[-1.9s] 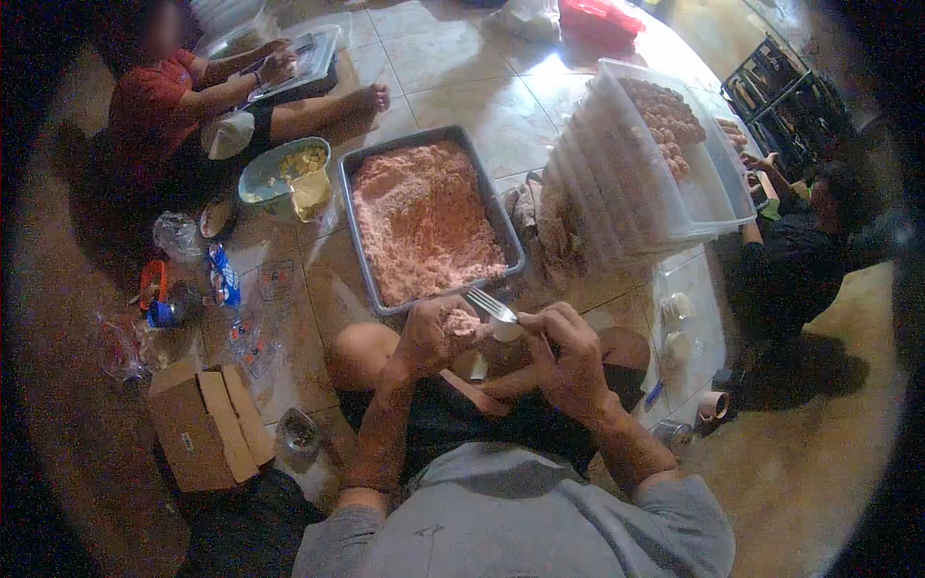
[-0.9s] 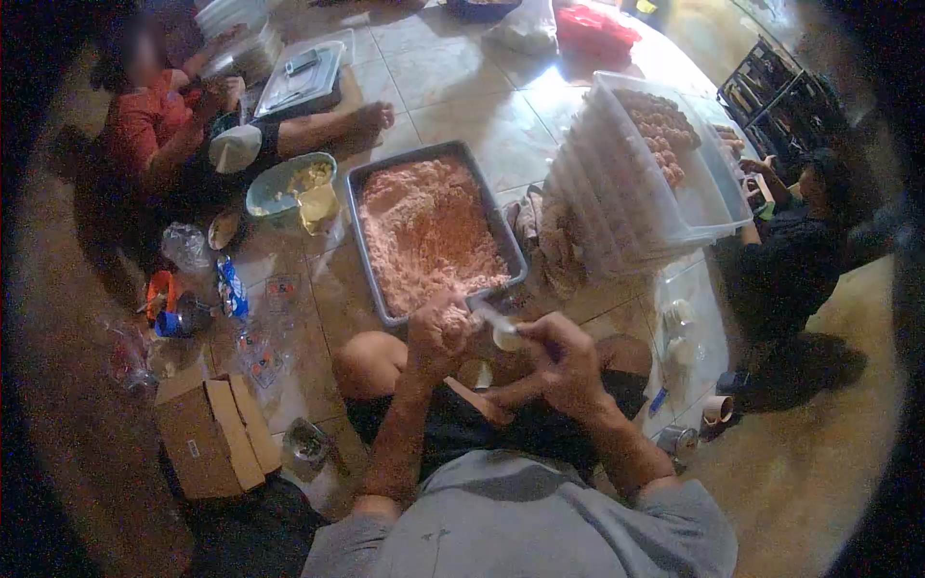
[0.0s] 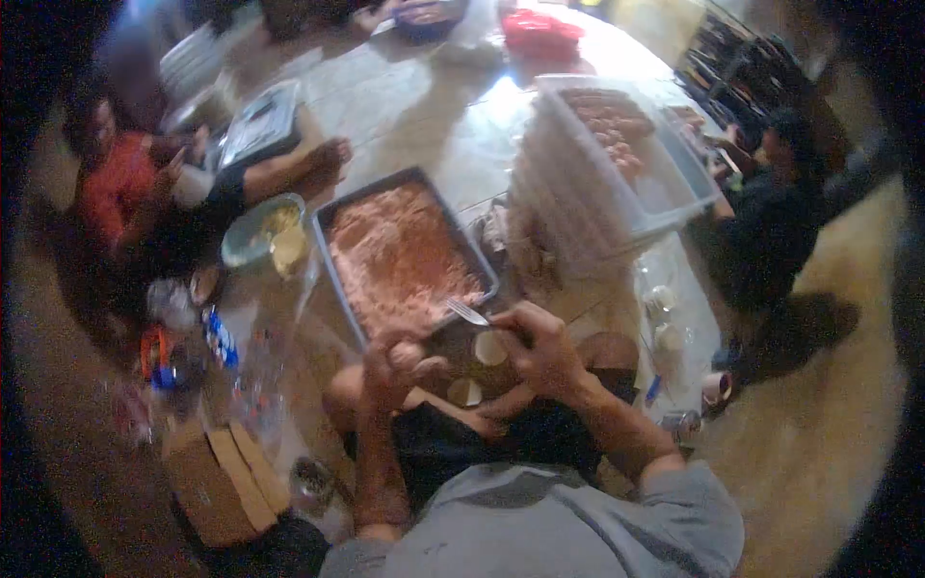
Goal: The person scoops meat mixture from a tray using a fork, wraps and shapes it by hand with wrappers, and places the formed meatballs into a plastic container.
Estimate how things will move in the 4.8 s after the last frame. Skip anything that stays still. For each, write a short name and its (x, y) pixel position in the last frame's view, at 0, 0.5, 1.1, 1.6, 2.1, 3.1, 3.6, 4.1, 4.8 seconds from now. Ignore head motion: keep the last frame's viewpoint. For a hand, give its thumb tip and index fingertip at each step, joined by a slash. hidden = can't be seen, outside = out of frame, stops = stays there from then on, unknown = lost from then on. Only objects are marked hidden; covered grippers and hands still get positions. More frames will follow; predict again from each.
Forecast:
metal fork with dark handle: (480, 319) (465, 304) (449, 289) (449, 289) (446, 286) (449, 291) (462, 280) (472, 265) (457, 308)
wrapped meat dumpling: (406, 354) (468, 292) (634, 138) hidden hidden hidden hidden hidden hidden
wrapped meat dumpling: hidden hidden hidden hidden hidden (503, 369) (502, 373) (480, 346) (439, 296)
left hand: (444, 353)/(428, 338) (472, 311)/(460, 268) (490, 349)/(480, 338) (471, 400)/(464, 399) (471, 384)/(465, 384) (503, 364)/(499, 359) (502, 359)/(501, 355) (446, 317)/(477, 320) (365, 306)/(418, 273)
right hand: (501, 335)/(497, 323) (474, 301)/(468, 278) (631, 142)/(634, 130) (631, 115)/(633, 103) (455, 276)/(459, 274) (447, 292)/(455, 291) (472, 284)/(461, 277) (482, 269)/(478, 263) (477, 303)/(470, 301)

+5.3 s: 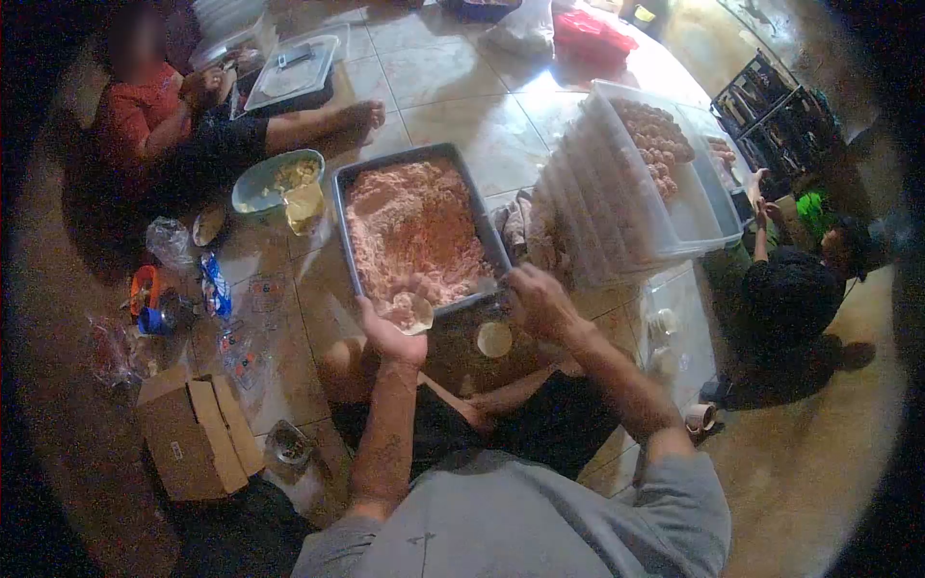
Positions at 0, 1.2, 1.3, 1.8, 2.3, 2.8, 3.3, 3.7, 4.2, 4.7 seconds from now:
metal fork with dark handle: (499, 286) (464, 312) (473, 301) (472, 298) (471, 316) (456, 330) (496, 318) (484, 322) (496, 340) (483, 355)
wrapped meat dumpling: (412, 314) (431, 321) (412, 322) (410, 329) (420, 316) (440, 321) (437, 337) (464, 350) (468, 328) (454, 322)
left hand: (364, 295)/(401, 278) (382, 288)/(434, 286) (372, 294)/(419, 287) (370, 303)/(409, 297) (368, 294)/(417, 281) (382, 293)/(429, 278) (394, 297)/(453, 305) (485, 362)/(496, 343) (493, 325)/(471, 323) (489, 329)/(468, 318)
right hand: (509, 295)/(505, 285) (490, 322)/(467, 305) (506, 305)/(484, 289) (481, 291)/(475, 281) (499, 337)/(491, 322) (487, 345)/(483, 330) (515, 333)/(516, 317) (487, 338)/(480, 323) (499, 348)/(493, 334) (496, 367)/(482, 359)

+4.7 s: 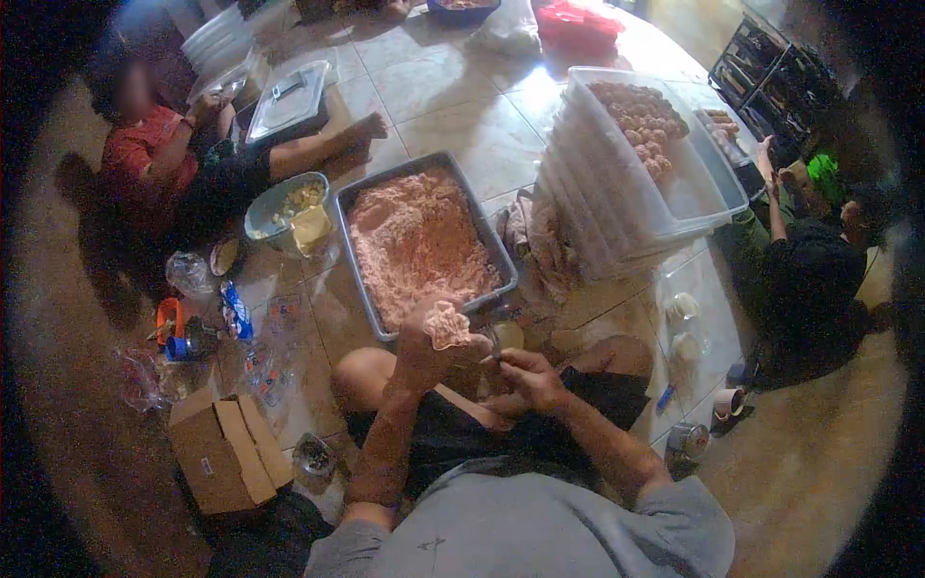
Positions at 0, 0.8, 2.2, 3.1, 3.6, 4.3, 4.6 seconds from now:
metal fork with dark handle: (491, 357) (495, 340) (492, 354) (508, 352) (515, 342) (491, 361) (523, 333)
wrapped meat dumpling: (447, 327) (454, 332) (459, 344) (457, 348) stops
left hand: (481, 330)/(461, 321) (476, 338)/(454, 325) (478, 346)/(467, 342) (480, 358)/(463, 344) (481, 353)/(467, 345) (481, 353)/(469, 350) (484, 368)/(466, 339)
right hand: (500, 368)/(487, 360) (510, 362)/(500, 342) (507, 371)/(509, 360) (528, 361)/(525, 353) (529, 363)/(535, 353) (506, 376)/(510, 364) (536, 354)/(537, 347)

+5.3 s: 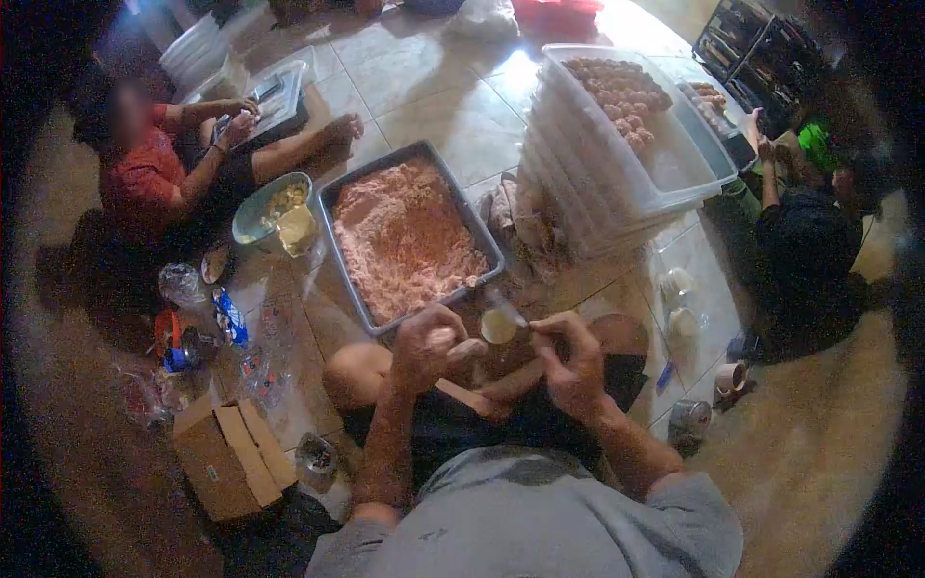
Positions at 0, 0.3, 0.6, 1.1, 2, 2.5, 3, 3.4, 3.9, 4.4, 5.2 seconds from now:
metal fork with dark handle: (517, 319) (508, 306) (513, 314) (521, 326) (521, 326) (523, 320) (565, 279) (488, 250) (440, 270) stops
wrapped meat dumpling: (441, 337) (433, 318) (451, 308) (673, 106) hidden hidden hidden hidden hidden hidden hidden
left hand: (477, 338)/(463, 326) (455, 332)/(446, 302) (405, 308)/(449, 295) (406, 316)/(415, 286) (485, 332)/(476, 329) (489, 348)/(489, 345) (553, 332)/(551, 318) (537, 311)/(528, 305) (492, 338)/(485, 330) (497, 343)/(485, 332) (491, 339)/(482, 335)
right hand: (533, 337)/(536, 328) (522, 318)/(523, 310) (482, 326)/(479, 278) (670, 110)/(667, 92) (602, 179)/(607, 177) (533, 324)/(532, 317) (565, 284)/(557, 274) (492, 257)/(490, 248) (452, 265)/(454, 262) (445, 276)/(446, 271) (453, 265)/(441, 255)

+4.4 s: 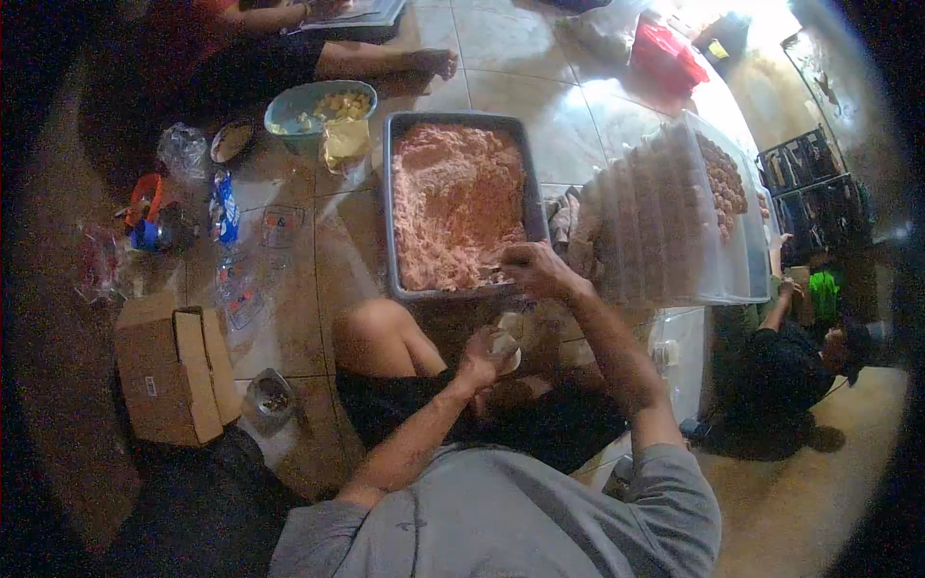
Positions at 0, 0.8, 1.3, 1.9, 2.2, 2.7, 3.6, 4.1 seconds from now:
metal fork with dark handle: (496, 266) (500, 264) (474, 259) (515, 293) (526, 295) (523, 325) (539, 316) (557, 296)
wrapped meat dumpling: (507, 355) (507, 354) (511, 346) (492, 273) (445, 274) (492, 302) (476, 309) (492, 314)
left hand: (512, 350)/(500, 332) (518, 348)/(505, 339) (513, 335)/(510, 328) (432, 236)/(505, 234) (390, 254)/(449, 232) (444, 252)/(525, 279) (444, 265)/(492, 267) (512, 339)/(516, 311)
right hand: (503, 270)/(504, 264) (520, 264)/(512, 249) (484, 269)/(485, 260) (539, 309)/(535, 280) (554, 329)/(550, 306) (544, 353)/(539, 331) (545, 337)/(545, 328) (556, 322)/(549, 309)

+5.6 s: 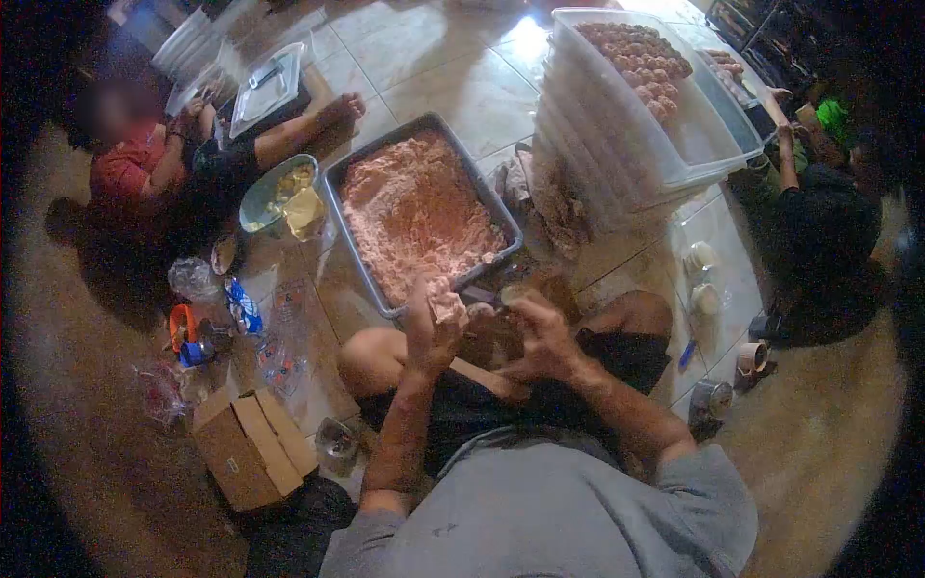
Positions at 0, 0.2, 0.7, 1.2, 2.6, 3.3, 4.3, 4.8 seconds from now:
metal fork with dark handle: (488, 296) (505, 330) (500, 319) (482, 308) (511, 307) (511, 310) (491, 297) (491, 276)
wrapped meat dumpling: (445, 306) (435, 312) (428, 315) (426, 302) (457, 307) (443, 313) (415, 341) (430, 345)
left hand: (472, 295)/(449, 288) (465, 308)/(445, 291) (463, 321)/(450, 290) (466, 312)/(437, 290) (484, 319)/(473, 304) (477, 329)/(458, 309) (446, 353)/(441, 333) (460, 357)/(444, 345)
right hand: (511, 321)/(504, 306) (516, 342)/(503, 332) (517, 345)/(510, 329) (507, 330)/(500, 314) (531, 323)/(530, 310) (532, 325)/(541, 314) (494, 311)/(495, 312) (502, 288)/(502, 282)

